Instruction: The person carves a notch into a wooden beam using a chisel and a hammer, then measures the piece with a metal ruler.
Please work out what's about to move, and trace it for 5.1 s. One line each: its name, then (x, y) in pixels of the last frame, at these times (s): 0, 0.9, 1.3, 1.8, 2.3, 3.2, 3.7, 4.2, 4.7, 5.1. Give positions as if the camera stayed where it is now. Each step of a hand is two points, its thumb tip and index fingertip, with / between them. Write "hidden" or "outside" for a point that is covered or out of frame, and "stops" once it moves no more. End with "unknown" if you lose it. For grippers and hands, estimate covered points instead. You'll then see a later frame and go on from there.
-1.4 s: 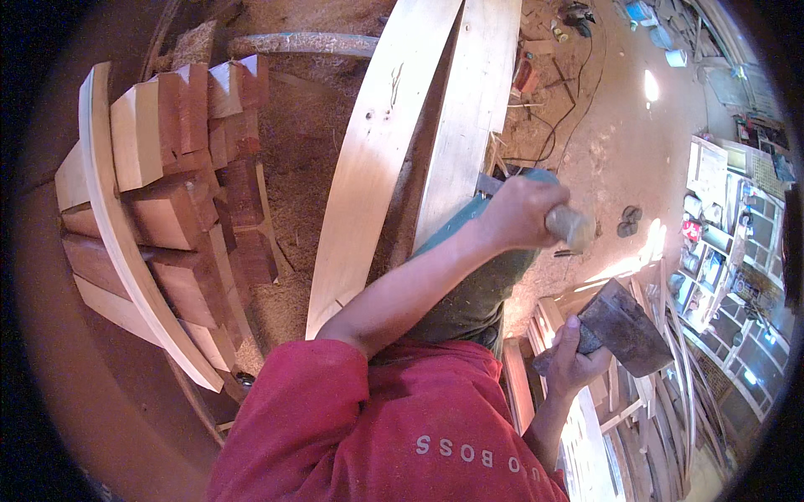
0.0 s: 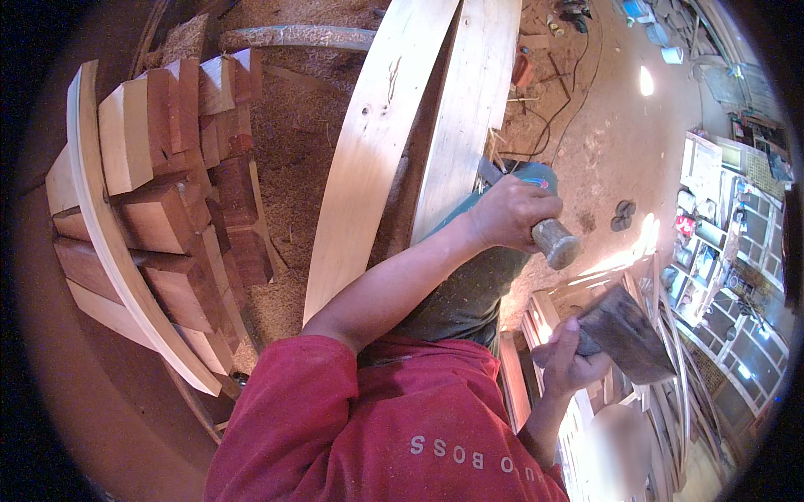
wooden-handled chisel: (530, 216) (543, 139) (540, 208) (536, 207) (534, 206) (555, 160) (544, 191) (541, 195) (532, 188) (538, 157)
axe-head hammer: (612, 336) (611, 307) (610, 331) (602, 323) (617, 329) (623, 310) (609, 311) (604, 309) (600, 284) (615, 268)
left hand: (549, 242)/(543, 220) (565, 176)/(558, 150) (554, 230)/(557, 209) (554, 227)/(550, 209) (551, 226)/(546, 210) (584, 170)/(576, 153) (562, 212)/(561, 191) (554, 215)/(556, 197) (548, 209)/(550, 188) (558, 178)/(557, 157)
right hand: (572, 317)/(578, 323) (563, 299)/(583, 288) (570, 315)/(572, 320) (561, 306)/(571, 311) (570, 309)/(581, 311) (580, 294)/(586, 301) (568, 300)/(584, 301) (556, 301)/(576, 294) (561, 283)/(582, 270) (564, 265)/(586, 248)

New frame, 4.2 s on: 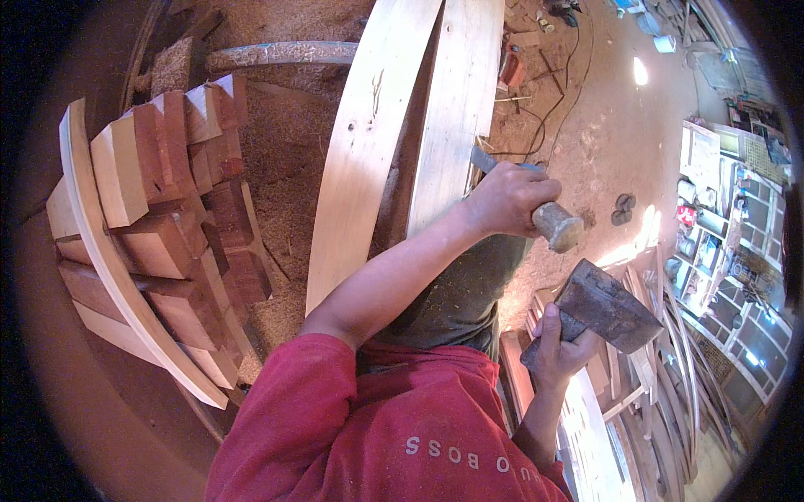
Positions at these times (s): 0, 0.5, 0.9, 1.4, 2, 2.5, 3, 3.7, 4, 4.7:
wooden-handled chisel: (530, 202) (520, 195) (525, 164) (535, 197) (532, 193) (533, 183) (533, 157) (506, 133) (519, 250) (485, 169)
axe-head hammer: (599, 314) (593, 289) (607, 273) (617, 308) (611, 305) (633, 311) (622, 207) (609, 227) (602, 306) (600, 296)
left hand: (544, 221)/(545, 204) (539, 216)/(539, 195) (547, 185)/(544, 163) (552, 216)/(548, 198) (549, 212)/(548, 192) (549, 203)/(547, 183) (546, 181)/(547, 154) (524, 158)/(526, 141) (526, 271)/(537, 262) (505, 177)/(496, 168)
right hand: (550, 308)/(570, 298) (553, 290)/(574, 276) (555, 273)/(577, 255) (573, 295)/(581, 300) (567, 293)/(576, 295) (586, 283)/(590, 283) (587, 238)/(606, 230) (572, 259)/(593, 253) (573, 306)/(576, 309) (574, 297)/(576, 302)

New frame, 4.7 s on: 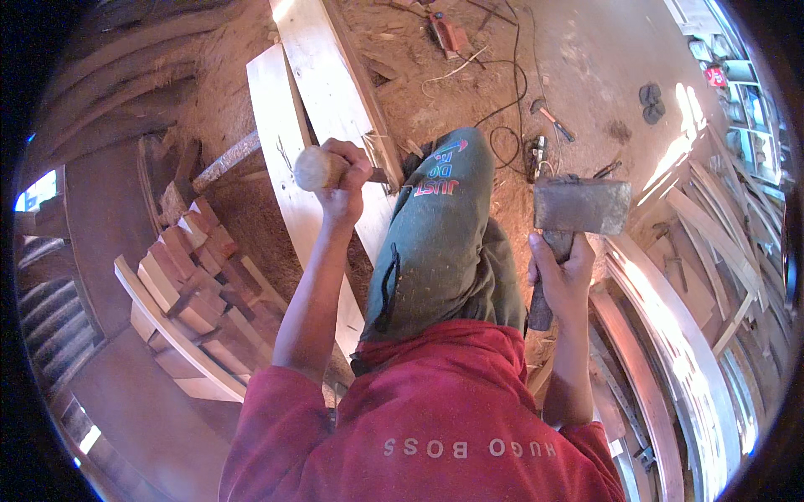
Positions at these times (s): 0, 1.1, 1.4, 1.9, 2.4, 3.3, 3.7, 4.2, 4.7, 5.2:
wooden-handled chisel: (337, 171) (367, 181) (314, 155) (346, 152) (337, 149) (319, 142) (359, 174) (336, 151) (307, 122) (347, 168)
axe-head hammer: (574, 218) (391, 193) (425, 198) (490, 196) (426, 195) (513, 226) (502, 215) (363, 204) (469, 196) (496, 210)
left hand: (360, 165)/(350, 162) (399, 180)/(394, 164) (319, 130)/(318, 144) (363, 139)/(354, 141) (376, 168)/(365, 149) (340, 119)/(333, 130) (382, 165)/(376, 170) (389, 174)/(379, 154) (327, 97)/(318, 92) (372, 153)/(362, 157)
right hand: (535, 235)/(546, 239) (442, 232)/(442, 206) (421, 249)/(445, 231) (450, 246)/(472, 213) (395, 262)/(426, 232) (477, 258)/(494, 249) (464, 257)/(484, 237) (422, 232)/(423, 207) (446, 256)/(476, 240) (463, 262)/(493, 250)

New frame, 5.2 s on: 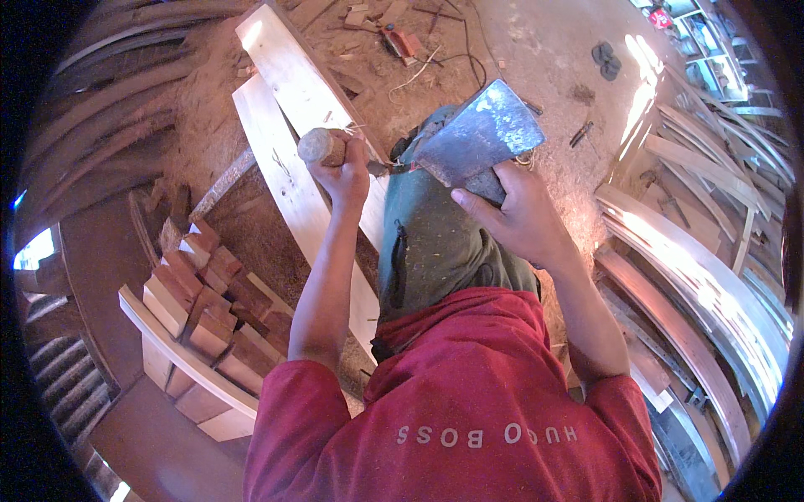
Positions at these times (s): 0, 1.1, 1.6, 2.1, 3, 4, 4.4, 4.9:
wooden-handled chisel: (335, 151) (333, 150) (334, 152) (334, 152) (353, 169) (303, 76) (416, 112) (442, 145)
axe-head hammer: (477, 144) (463, 150) (461, 152) (407, 93) (315, 145) (474, 118) (497, 97) (549, 115)
left hand: (356, 133)/(347, 138) (349, 134)/(342, 137) (349, 135)/(343, 138) (353, 135)/(348, 135) (379, 153)/(357, 138) (320, 62)/(313, 64) (452, 106)/(430, 79) (482, 132)/(476, 121)
right hand: (460, 197)/(486, 184) (449, 206)/(470, 184) (445, 204)/(475, 192) (401, 171)/(427, 142) (370, 167)/(372, 140) (462, 158)/(486, 153) (475, 131)/(484, 128) (525, 134)/(537, 140)

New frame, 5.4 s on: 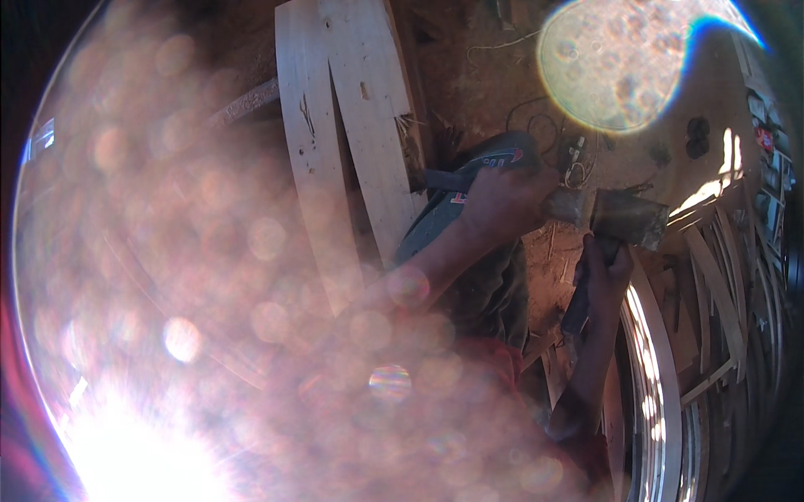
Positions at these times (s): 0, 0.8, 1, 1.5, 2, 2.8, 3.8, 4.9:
wooden-handled chisel: (506, 195) (501, 188) (498, 185) (496, 174) (519, 191) (496, 189) (500, 180) (525, 160)
axe-head hammer: (622, 228) (613, 223) (607, 224) (629, 218) (638, 257) (617, 246) (632, 254) (628, 250)
left hand: (546, 209)/(550, 185) (534, 196)/(537, 180) (532, 197)/(536, 175) (534, 182)/(531, 164) (559, 205)/(559, 190) (527, 203)/(531, 181) (534, 194)/(536, 172) (559, 184)/(565, 160)
right hand: (590, 236)/(594, 245) (583, 245)/(594, 243) (592, 235)/(598, 237) (596, 228)/(599, 231) (611, 258)/(613, 265) (578, 254)/(584, 251) (596, 259)/(603, 261) (594, 255)/(599, 261)

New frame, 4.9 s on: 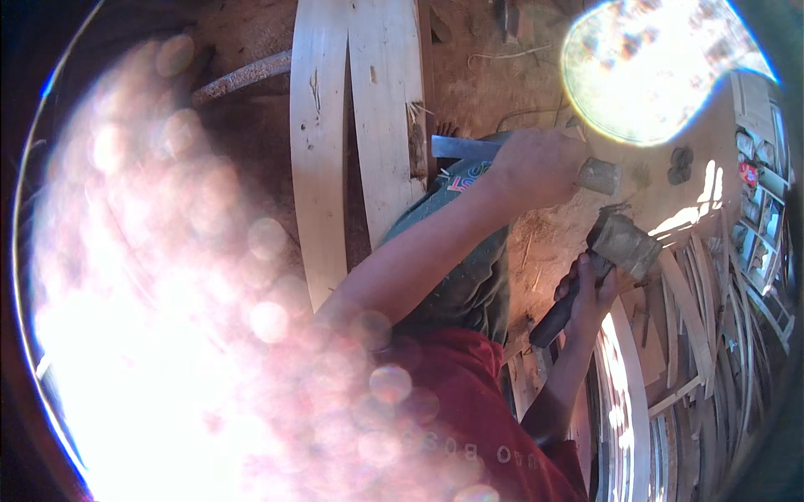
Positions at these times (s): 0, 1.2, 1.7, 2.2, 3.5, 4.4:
wooden-handled chisel: (528, 161) (494, 155) (501, 167) (498, 167) (494, 174) (500, 137)
axe-head hammer: (616, 254) (616, 215) (616, 243) (614, 239) (624, 250) (631, 202)
left hand: (557, 186)/(565, 166) (528, 166)/(534, 146) (533, 183)/(541, 158) (528, 184)/(533, 161) (524, 188)/(526, 169) (531, 155)/(534, 132)
right hand: (584, 256)/(587, 262) (578, 225)/(585, 234) (583, 247)/(587, 252) (571, 237)/(576, 243) (584, 248)/(589, 254) (580, 202)/(584, 209)

